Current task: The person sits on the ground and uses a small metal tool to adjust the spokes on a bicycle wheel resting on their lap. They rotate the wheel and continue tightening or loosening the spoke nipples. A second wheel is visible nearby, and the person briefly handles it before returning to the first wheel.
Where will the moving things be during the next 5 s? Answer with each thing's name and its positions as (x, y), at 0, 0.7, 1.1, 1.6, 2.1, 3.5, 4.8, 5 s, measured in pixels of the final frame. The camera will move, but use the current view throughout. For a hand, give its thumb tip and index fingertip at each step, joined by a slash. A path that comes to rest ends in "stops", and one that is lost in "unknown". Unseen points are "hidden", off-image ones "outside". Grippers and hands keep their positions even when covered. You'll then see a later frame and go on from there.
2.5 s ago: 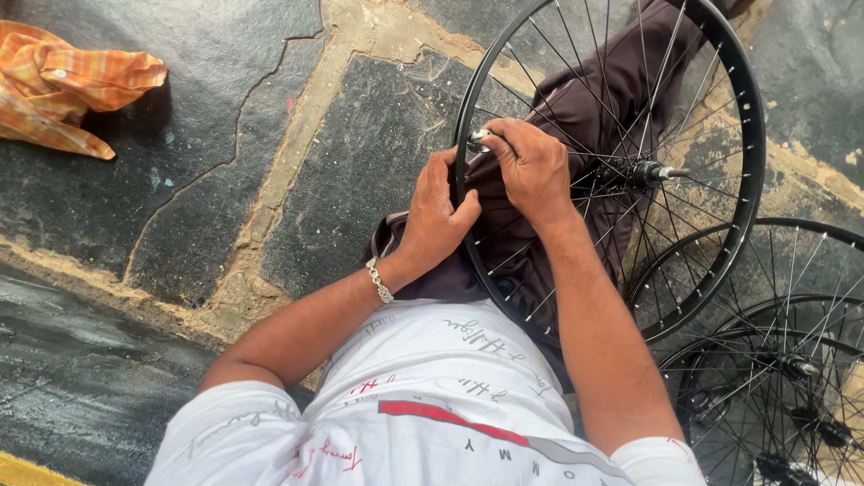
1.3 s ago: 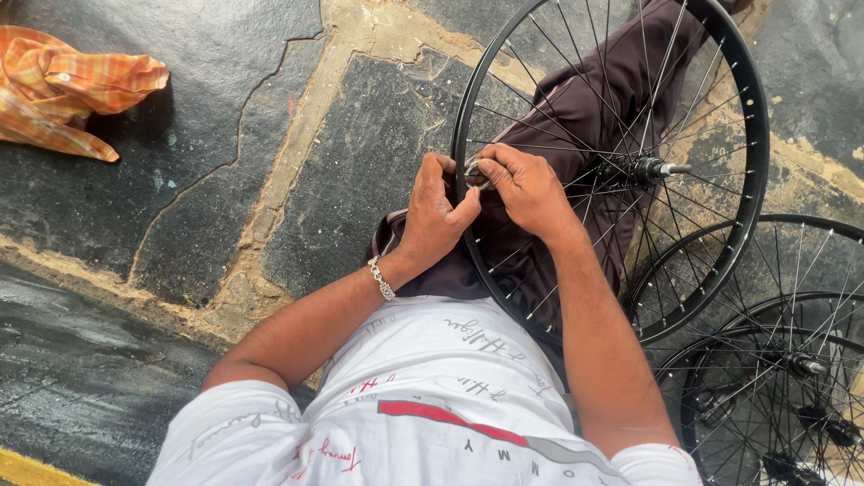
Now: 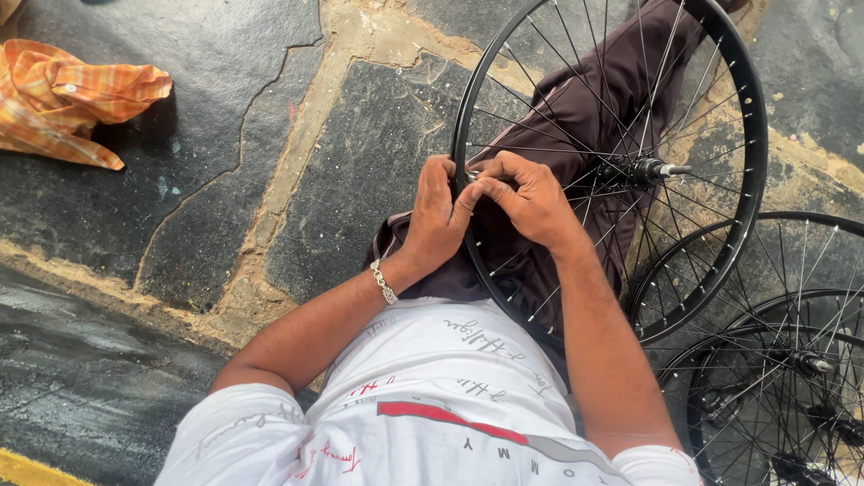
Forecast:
small round metal spoke wrench: (477, 175) (482, 142) (481, 157) (477, 172) (475, 168) (476, 176) (513, 96) (508, 93)
left hand: (480, 187)/(458, 177) (472, 201)/(460, 155) (470, 197)/(452, 170) (471, 198)/(454, 172) (471, 194)/(454, 168) (468, 200)/(457, 168) (491, 118)/(483, 76) (480, 140)/(475, 91)
right hand: (479, 182)/(483, 185) (481, 140)/(490, 142) (490, 163)/(494, 155) (488, 168)/(488, 162) (483, 169)/(484, 157) (476, 179)/(474, 163) (503, 108)/(527, 76) (500, 106)/(520, 76)

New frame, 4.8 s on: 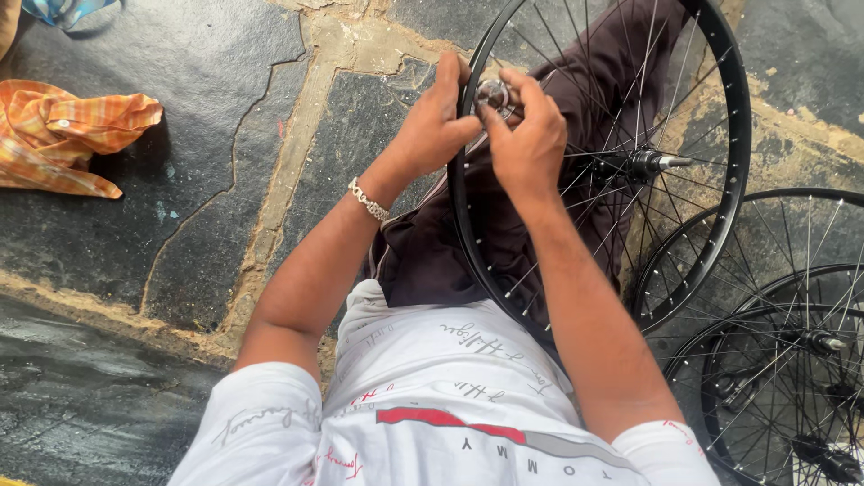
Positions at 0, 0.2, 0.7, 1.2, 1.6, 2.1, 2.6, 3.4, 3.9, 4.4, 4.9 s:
black spoked bicycle wheel: (602, 158) (612, 152) (597, 154) (599, 155) (598, 156) (601, 157) (597, 155) (609, 157) (603, 155) (572, 175) (561, 187)
small round metal spoke wrench: (493, 94) (487, 92) (497, 88) (468, 131) (470, 130) (470, 136) (465, 133) (470, 169) (468, 171) (465, 171) (477, 170)
left hand: (473, 118)/(462, 77) (464, 141)/(455, 93) (461, 176)/(447, 123) (460, 179)/(450, 127) (460, 180)/(450, 129) (461, 181)/(451, 128) (461, 179)/(449, 125) (466, 185)/(443, 157) (464, 190)/(441, 156) (466, 198)/(438, 162) (466, 227)/(442, 174)
right hand: (483, 108)/(504, 73) (481, 105)/(498, 74) (500, 94)/(506, 85) (475, 134)/(476, 122) (476, 132)/(476, 121) (478, 122)/(475, 120) (475, 126)/(474, 121) (475, 153)/(474, 152) (471, 154)/(470, 158) (466, 186)/(470, 163) (474, 174)/(490, 170)

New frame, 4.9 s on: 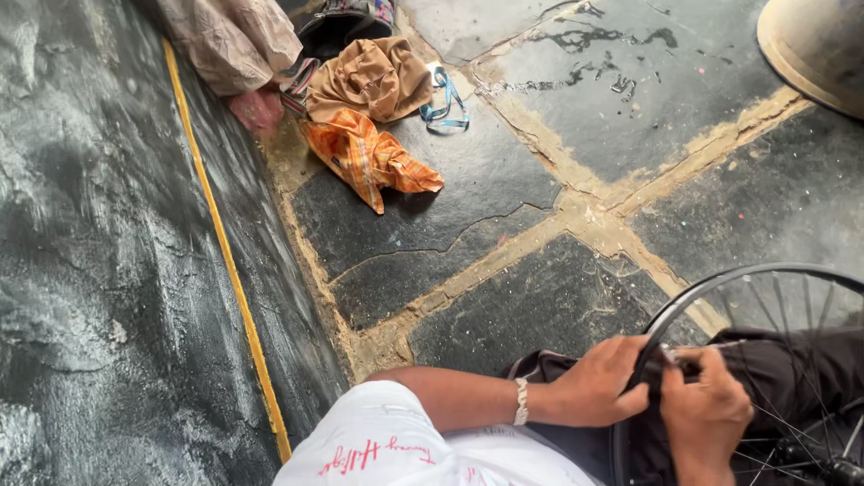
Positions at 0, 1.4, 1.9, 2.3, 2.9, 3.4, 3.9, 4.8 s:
black spoked bicycle wheel: (769, 418) (813, 395) (805, 398) (802, 398) (831, 453) (817, 431) (808, 430) (815, 430)
small round metal spoke wrench: (671, 356) (682, 333) (675, 337) (675, 334) (683, 324) (686, 321) (689, 348) (659, 346)
left hand: (645, 393)/(645, 338) (653, 356)/(662, 312) (649, 357)/(661, 316) (648, 357)/(655, 314) (648, 384)/(642, 335) (647, 379)/(650, 332) stops
right hand: (667, 358)/(684, 364) (672, 341)/(701, 326) (667, 342)/(697, 329) (664, 347)/(691, 324) (680, 339)/(693, 307) (675, 335)/(697, 303) (671, 351)/(703, 330) (665, 335)/(653, 341)

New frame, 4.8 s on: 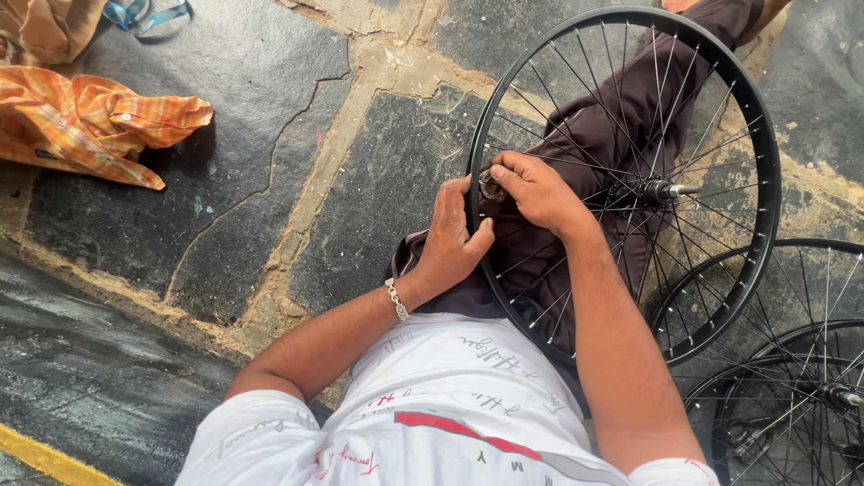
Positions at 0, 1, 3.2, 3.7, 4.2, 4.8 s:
black spoked bicycle wheel: (626, 192) (623, 207) (598, 215) stops
right hand: (492, 171)/(486, 182) (495, 178)/(503, 189) (492, 201)/(505, 201) (486, 202)/(499, 202) (487, 204)/(497, 202) (505, 199)/(509, 192)

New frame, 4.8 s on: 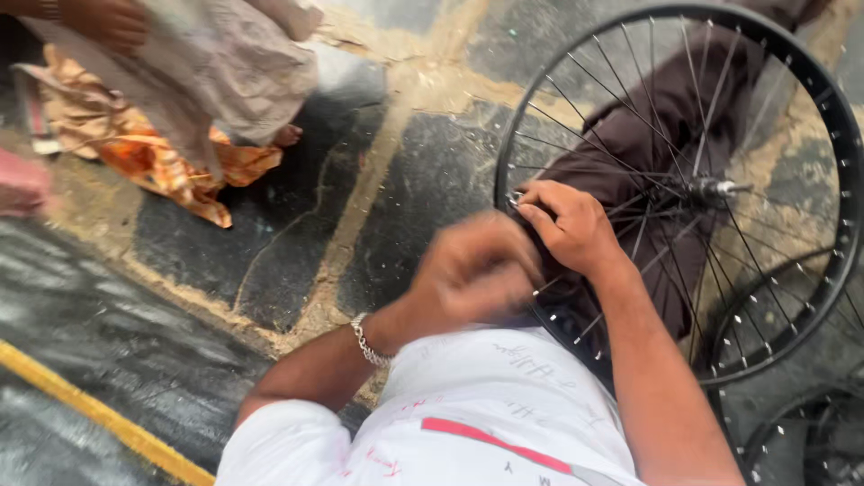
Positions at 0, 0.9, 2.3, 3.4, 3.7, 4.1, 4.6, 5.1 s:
black spoked bicycle wheel: (679, 193) (653, 187) (661, 183) (667, 194) (686, 204) (669, 193) (657, 196) (659, 192)
small round metal spoke wrench: (517, 200) (509, 183) (506, 204) (509, 196) (538, 149) (517, 161) stops
left hand: (506, 291)/(509, 280) (507, 246)/(489, 228) (505, 234)/(485, 199) (502, 221)/(487, 190) (523, 180)/(507, 147) (508, 222)/(489, 164) (508, 229)/(491, 182) (506, 226)/(494, 181)
right hand: (524, 209)/(528, 201) (515, 195)/(521, 187) (504, 191)/(508, 194) (506, 208)/(509, 178) (528, 169)/(542, 147) (508, 178)/(521, 149) (516, 156)/(516, 155) (506, 188)/(512, 144)

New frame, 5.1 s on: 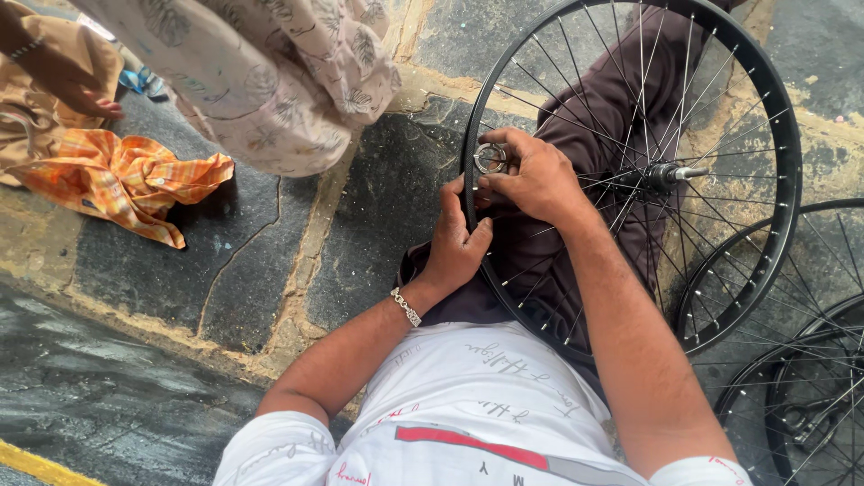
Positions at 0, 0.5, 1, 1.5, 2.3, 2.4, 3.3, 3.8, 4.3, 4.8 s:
black spoked bicycle wheel: (633, 175) (632, 178) (637, 177) (636, 180) (628, 185) (634, 188) (638, 188) (621, 171) (610, 171) (610, 171)
small round metal spoke wrench: (490, 158) (484, 158) (490, 158) (485, 158) (478, 168) (478, 153) (488, 149) (487, 141) (496, 163) (469, 172)
right hand: (484, 182)/(487, 138) (479, 177)/(485, 137) (484, 148)/(494, 147) (486, 144)/(502, 139) (479, 178)/(489, 145) (479, 173)/(485, 147) (490, 141)/(490, 150) (494, 140)/(497, 135) (496, 168)/(502, 157) (483, 182)/(480, 170)

